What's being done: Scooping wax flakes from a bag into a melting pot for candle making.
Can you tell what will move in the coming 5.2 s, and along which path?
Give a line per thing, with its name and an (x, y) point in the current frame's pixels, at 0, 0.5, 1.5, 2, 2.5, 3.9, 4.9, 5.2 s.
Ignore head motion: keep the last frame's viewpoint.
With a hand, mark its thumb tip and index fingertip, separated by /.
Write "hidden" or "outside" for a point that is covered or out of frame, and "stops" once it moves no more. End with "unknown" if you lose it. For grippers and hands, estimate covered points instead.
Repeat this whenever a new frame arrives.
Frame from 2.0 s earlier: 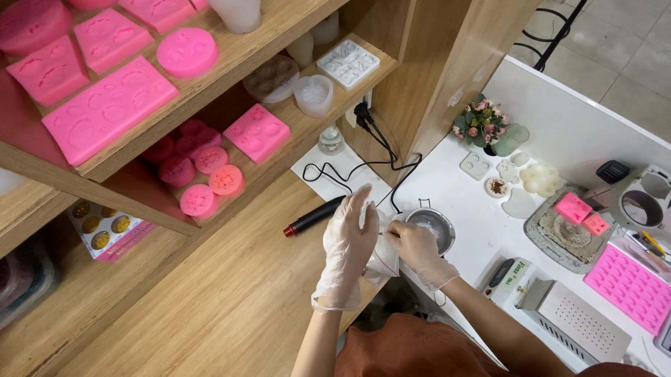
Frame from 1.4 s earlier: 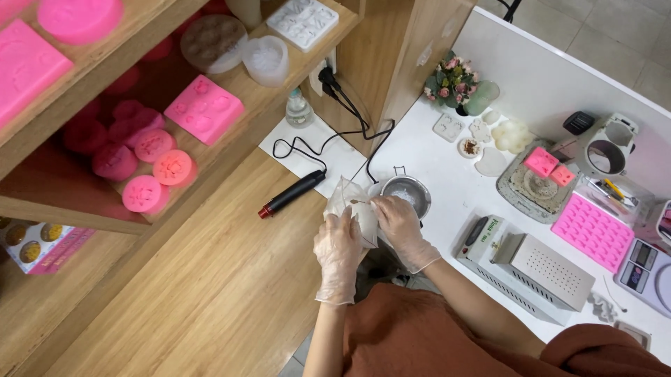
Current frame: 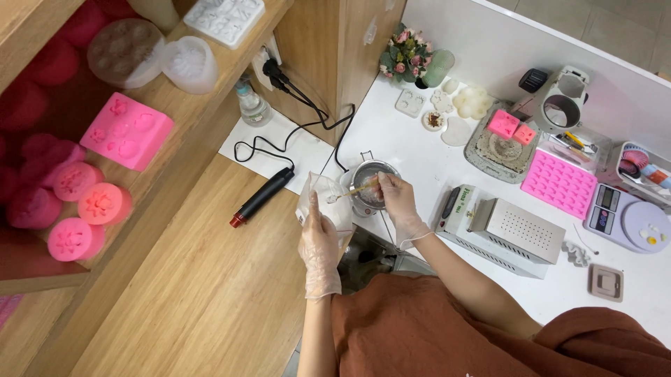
small gold spoon: (353, 192) (400, 174) (343, 202) (348, 198) (392, 174) (343, 200) (394, 183) (338, 195)
right hand: (381, 174)/(371, 182) (421, 168)/(412, 170) (351, 190)/(344, 200) (370, 180)/(360, 189) (420, 163)/(407, 171) (364, 182)/(354, 191) (395, 186)/(392, 181) (347, 199)/(343, 195)

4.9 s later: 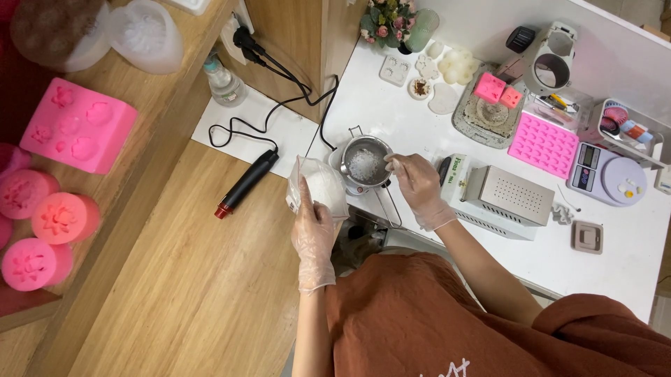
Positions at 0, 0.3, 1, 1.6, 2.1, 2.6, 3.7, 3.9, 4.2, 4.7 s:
small gold spoon: (388, 160) (329, 176) (335, 175) (341, 175) (395, 146) (353, 173) (342, 173) (354, 165) (387, 146) (393, 150)
right hand: (389, 163)/(385, 158) (340, 180)/(335, 175) (348, 162)/(339, 171) (369, 154)/(359, 163) (423, 139)/(409, 145) (377, 169)/(368, 168) (371, 149)/(360, 161) (384, 142)/(373, 153) (421, 130)/(406, 142) (408, 149)/(403, 150)

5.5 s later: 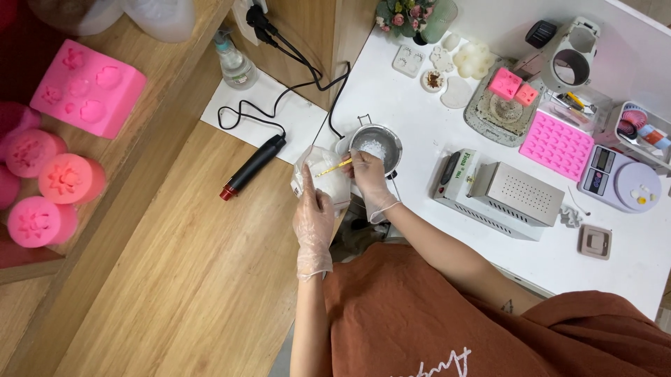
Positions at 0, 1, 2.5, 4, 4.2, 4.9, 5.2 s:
small gold spoon: (334, 168) (398, 135) (344, 168) (336, 176) (339, 173) (354, 156) (394, 134)
right hand: (351, 150)/(341, 161) (429, 123)/(414, 133) (368, 146)/(358, 158) (348, 159)/(341, 172) (355, 155)/(346, 167) (384, 134)/(373, 146) (428, 118)/(414, 128)

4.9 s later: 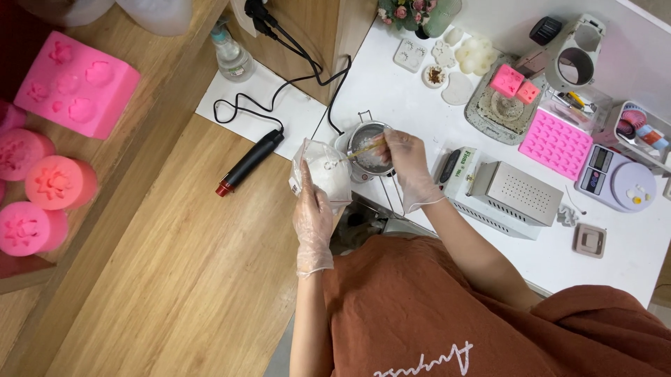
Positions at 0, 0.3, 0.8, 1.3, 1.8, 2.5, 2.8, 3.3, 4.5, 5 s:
small gold spoon: (356, 152) (397, 131) (383, 139) (333, 169) (342, 164) (397, 135) (396, 142) (334, 174) (397, 132) (403, 141)
right hand: (387, 130)/(375, 143) (432, 115)/(417, 125) (393, 140)/(386, 142) (343, 151)/(337, 164) (363, 142)/(353, 155) (429, 117)/(415, 129) (416, 137)/(411, 140) (342, 161)/(337, 169) (430, 118)/(415, 129) (412, 137)/(407, 139)

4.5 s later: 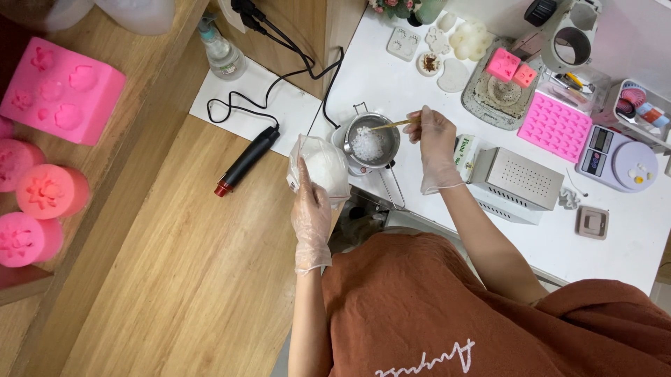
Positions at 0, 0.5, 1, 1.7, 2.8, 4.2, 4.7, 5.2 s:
clear zip bag of white wax flakes: (321, 169) (321, 169) (319, 169) (316, 166) (258, 219) (252, 221) (271, 230) (273, 224)
left hand: (317, 189)/(298, 157) (317, 190)/(297, 159) (286, 178)/(267, 148) (275, 147)/(288, 129) (220, 236)/(220, 236) (246, 235)/(247, 220) (261, 244)/(262, 232) (250, 230)/(258, 230)
right hand: (420, 110)/(406, 122) (403, 131)/(398, 133) (411, 129)/(422, 115) (339, 186)/(346, 182) (279, 173)/(285, 166) (274, 232)/(244, 189) (276, 217)/(269, 204) (267, 193)/(280, 204)

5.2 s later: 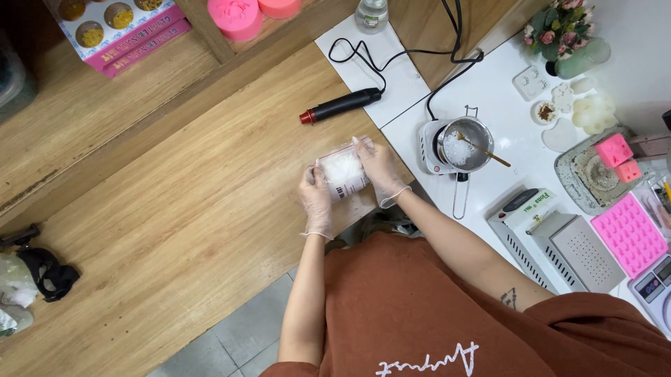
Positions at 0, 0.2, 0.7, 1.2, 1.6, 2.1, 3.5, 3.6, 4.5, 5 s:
left hand: (319, 166)/(323, 170) (316, 164)/(318, 171) (306, 171)/(317, 182) (296, 170)/(315, 172) (289, 161)/(314, 164) (321, 168)/(319, 162) (329, 161)/(332, 157) (329, 161)/(330, 156) (319, 178)/(316, 169) (310, 166)/(316, 168)
right hand: (354, 141)/(356, 158) (356, 144)/(359, 160) (375, 159)/(368, 163) (380, 153)/(377, 152) (379, 142)/(375, 139) (374, 154)/(375, 142) (355, 167)/(353, 154) (356, 168)/(353, 152) (359, 163)/(357, 155) (366, 147)/(364, 147)

